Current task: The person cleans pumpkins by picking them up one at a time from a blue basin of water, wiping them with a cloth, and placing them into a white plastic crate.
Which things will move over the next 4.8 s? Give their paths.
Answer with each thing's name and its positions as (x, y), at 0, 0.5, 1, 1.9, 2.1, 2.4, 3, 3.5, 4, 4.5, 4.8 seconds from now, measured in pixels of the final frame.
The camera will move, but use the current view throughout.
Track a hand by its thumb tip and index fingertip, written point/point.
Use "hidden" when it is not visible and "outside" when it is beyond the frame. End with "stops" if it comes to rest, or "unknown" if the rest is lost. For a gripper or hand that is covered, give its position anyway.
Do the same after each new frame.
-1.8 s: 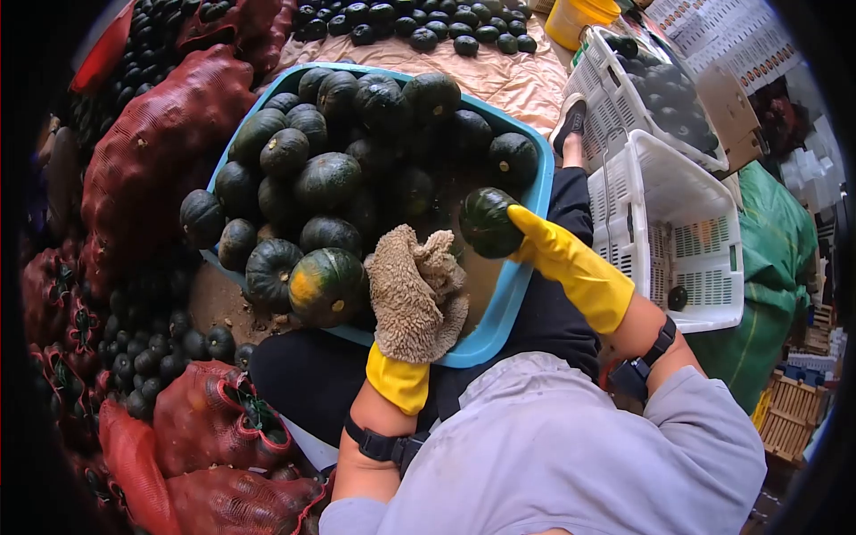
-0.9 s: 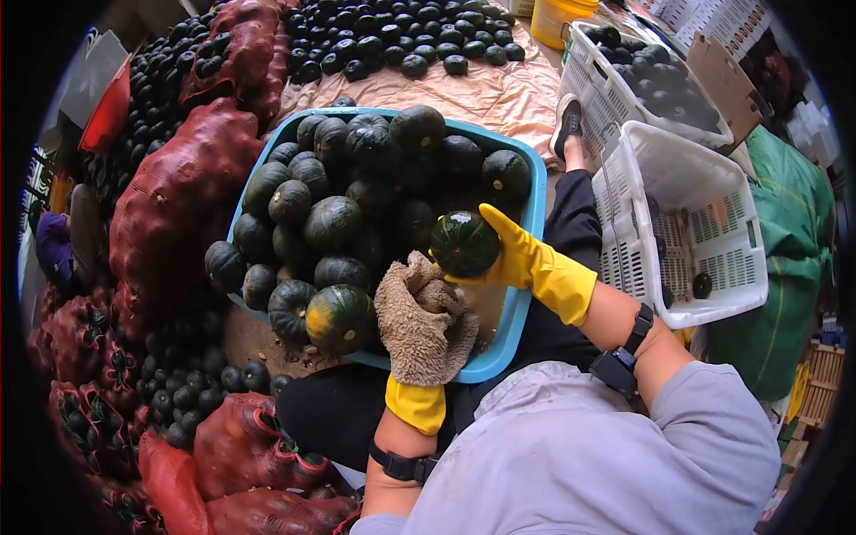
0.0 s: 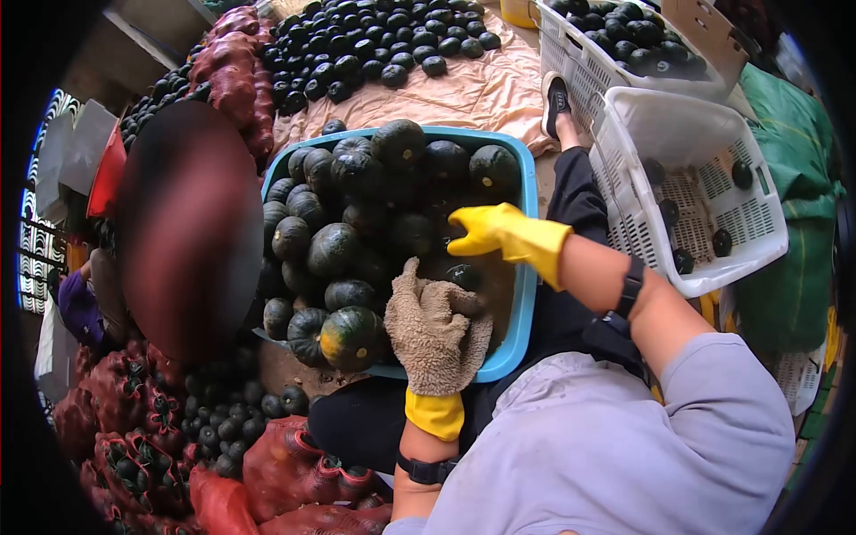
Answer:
beige fluffy cloth: (436, 328) (431, 324) (418, 319) (416, 323) (430, 325) (418, 329) (422, 327) (411, 327) (424, 326) (426, 317) (427, 312)
dark green pumpkin: (461, 278) (452, 252) (420, 301) (424, 288) (408, 280) (397, 296) (411, 296) (399, 307) (704, 135) hidden hidden
dark green pumpkin: hidden hidden hidden (482, 251) (482, 251) (482, 251) (482, 251) (482, 251) (482, 251) (466, 259) (433, 251)
left hand: (480, 322)/(450, 293) (455, 314)/(420, 267) (472, 307)/(431, 260) (471, 283)/(458, 262) (464, 284)/(416, 257) (463, 300)/(429, 266) (466, 294)/(424, 261) (477, 310)/(422, 274) (485, 321)/(434, 276) (435, 277)/(428, 266) (464, 279)/(434, 249)
right hand: (451, 253)/(452, 217) (452, 271)/(460, 234) (426, 289)/(421, 276) (403, 291)/(392, 277) (416, 273)/(414, 235) (425, 270)/(420, 267) (440, 293)/(449, 263) (438, 316)/(426, 260) (630, 148)/(602, 120) (457, 283)/(462, 257) (419, 257)/(418, 228)

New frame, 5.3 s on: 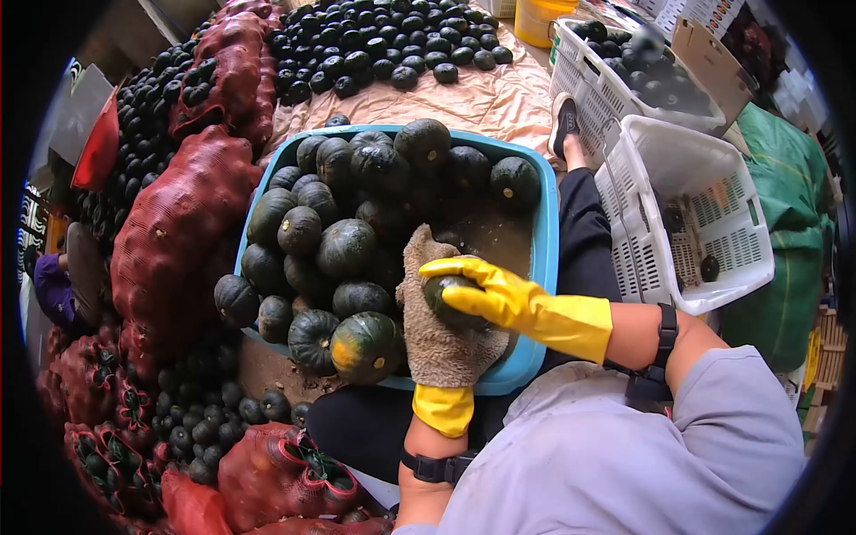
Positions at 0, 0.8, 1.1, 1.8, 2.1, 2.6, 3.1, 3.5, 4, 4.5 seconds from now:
beige fluffy cloth: (444, 324) (444, 338) (435, 333) (440, 329) (441, 328) (440, 322) (438, 330) (441, 323) (457, 340) (457, 334)
dark green pumpkin: (456, 298) (453, 291) (462, 305) (462, 291) (455, 283) (457, 283) (464, 279) (457, 279) (723, 139) (677, 185)
dark green pumpkin: (448, 241) (448, 241) (448, 241) (448, 241) (448, 241) (448, 241) (448, 241) (448, 241) (448, 241) (460, 271)
left hand: (509, 310)/(448, 242) (493, 299)/(441, 267) (483, 300)/(446, 268) (491, 305)/(449, 265) (502, 306)/(453, 265) (499, 307)/(449, 254) (486, 303)/(442, 254) (468, 293)/(438, 253) (495, 318)/(468, 292) (499, 308)/(471, 297)
right hand: (445, 294)/(431, 271) (457, 275)/(448, 268) (463, 319)/(457, 268) (463, 304)/(463, 252) (453, 292)/(460, 254) (461, 264)/(462, 224) (491, 235)/(454, 246) (456, 278)/(443, 248) (670, 139)/(631, 111) (462, 291)/(457, 265)

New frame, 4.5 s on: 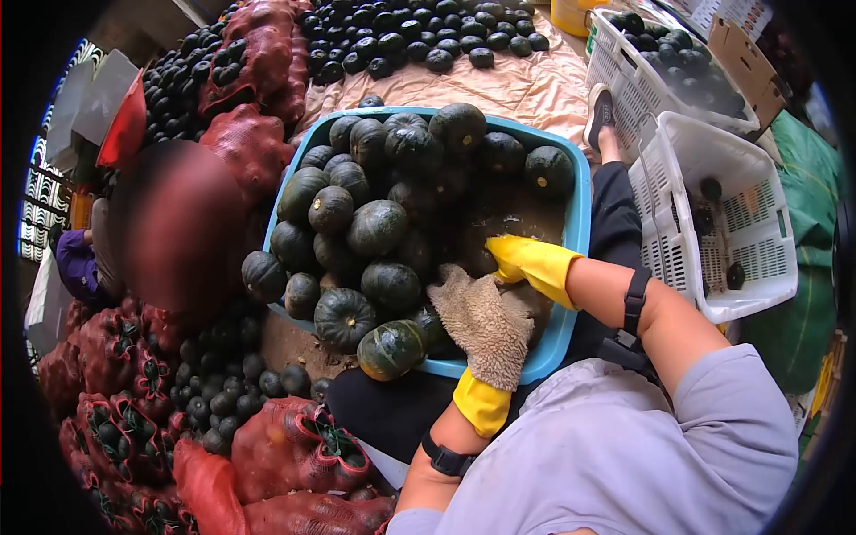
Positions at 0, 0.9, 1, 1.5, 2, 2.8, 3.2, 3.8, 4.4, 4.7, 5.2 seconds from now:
beige fluffy cloth: (483, 321) (458, 306) (483, 305) (461, 303) (460, 310) (457, 312) (471, 310) (452, 304) (427, 298) (428, 295) (451, 290)
dark green pumpkin: (490, 257) (482, 291) (488, 223) (485, 270) (488, 280) (485, 287) (488, 265) (725, 170) (748, 198) (748, 198) hidden
left hand: (526, 298)/(499, 285) (510, 270)/(483, 242) (520, 267)/(488, 237) (501, 276)/(456, 228) (526, 296)/(473, 248) (518, 295)/(482, 250) (512, 275)/(470, 236) (511, 292)/(469, 258) (468, 305)/(424, 280) (467, 293)/(424, 264) (495, 269)/(456, 225)
right hand: (491, 278)/(487, 251) (469, 304)/(462, 266) (472, 224)/(482, 196) (477, 262)/(461, 239) (490, 292)/(475, 244) (487, 310)/(467, 259) (478, 278)/(484, 234) (729, 183)/(690, 143) (508, 321)/(511, 293) (488, 338)/(497, 311) (510, 278)/(506, 237)

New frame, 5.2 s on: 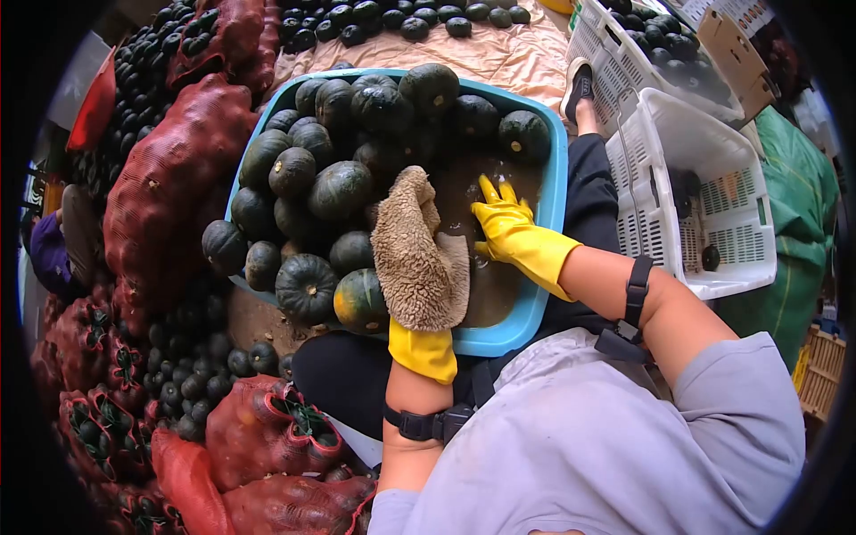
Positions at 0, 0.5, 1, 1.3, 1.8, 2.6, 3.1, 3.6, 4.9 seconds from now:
beige fluffy cloth: (417, 254) (439, 261) (444, 267) (441, 267) (419, 268) (400, 281) (414, 279) (379, 288) (388, 273)
dark green pumpkin: (490, 195) (481, 211) (462, 229) (468, 227) (456, 244) (447, 253) (457, 247) (494, 198) hidden
left hand: (465, 232)/(423, 184) (473, 233)/(439, 196) (489, 236)/(448, 182) (497, 239)/(448, 179) (486, 250)/(445, 195) (464, 260)/(421, 217) (455, 261)/(417, 219) (418, 251)/(376, 213) (374, 218)/(381, 209)
right hand: (481, 245)/(476, 203) (464, 235)/(466, 196) (450, 247)/(447, 199) (465, 203)/(449, 190) (454, 267)/(436, 207) (447, 268)/(439, 204) (462, 212)/(437, 212) (498, 218)/(487, 171) (454, 221)/(445, 212)

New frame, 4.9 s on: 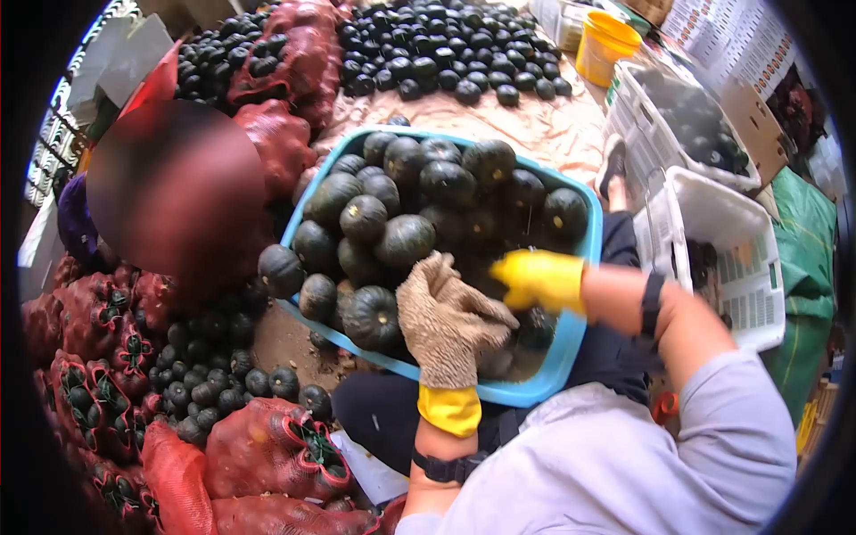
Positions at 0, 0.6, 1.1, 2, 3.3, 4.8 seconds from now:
beige fluffy cloth: (447, 321) (460, 313) (482, 326) (465, 334) (468, 327) (461, 322)
dark green pumpkin: (492, 282) (522, 302) (540, 272) (507, 316) (484, 297) (716, 328)
left hand: (444, 272)/(445, 265) (494, 281)/(487, 261) (534, 298)/(523, 267) (513, 308)/(485, 274) (503, 284)/(465, 250) (453, 273)/(461, 270)
right hand: (502, 283)/(492, 274) (490, 312)/(487, 255) (486, 288)/(494, 253) (498, 293)/(487, 275) (471, 279)/(489, 236) (513, 329)/(508, 299)

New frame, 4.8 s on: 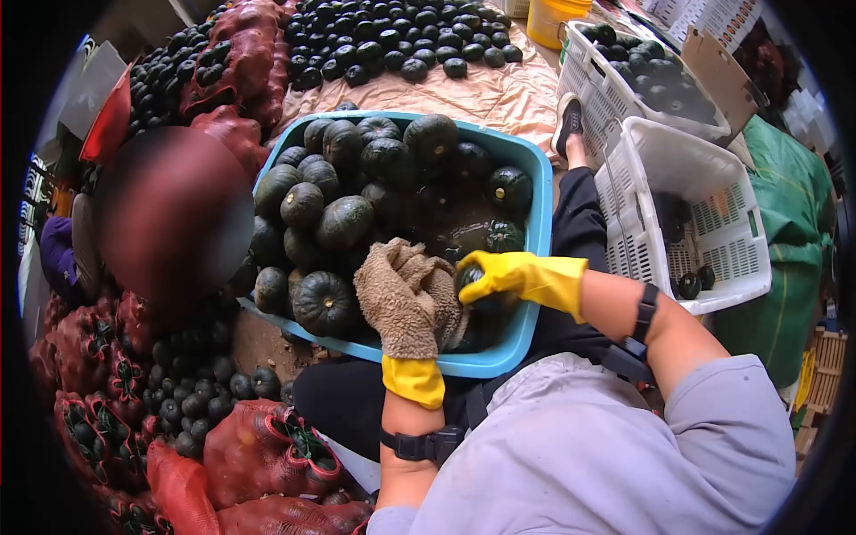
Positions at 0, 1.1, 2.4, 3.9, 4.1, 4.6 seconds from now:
dark green pumpkin: (477, 285) (453, 291) (470, 280) (682, 253) stops
dark green pumpkin: hidden hidden hidden (434, 235) (436, 269) (438, 273)
left hand: (391, 247)/(401, 243) (464, 288)/(429, 251) (451, 275)/(424, 255) (457, 255)/(421, 224) (462, 262)/(417, 220) (467, 280)/(426, 243)
right hand: (466, 299)/(462, 269) (423, 272)/(415, 245) (467, 248)/(445, 251) (421, 273)/(417, 229) (427, 284)/(414, 246) (439, 274)/(427, 229)

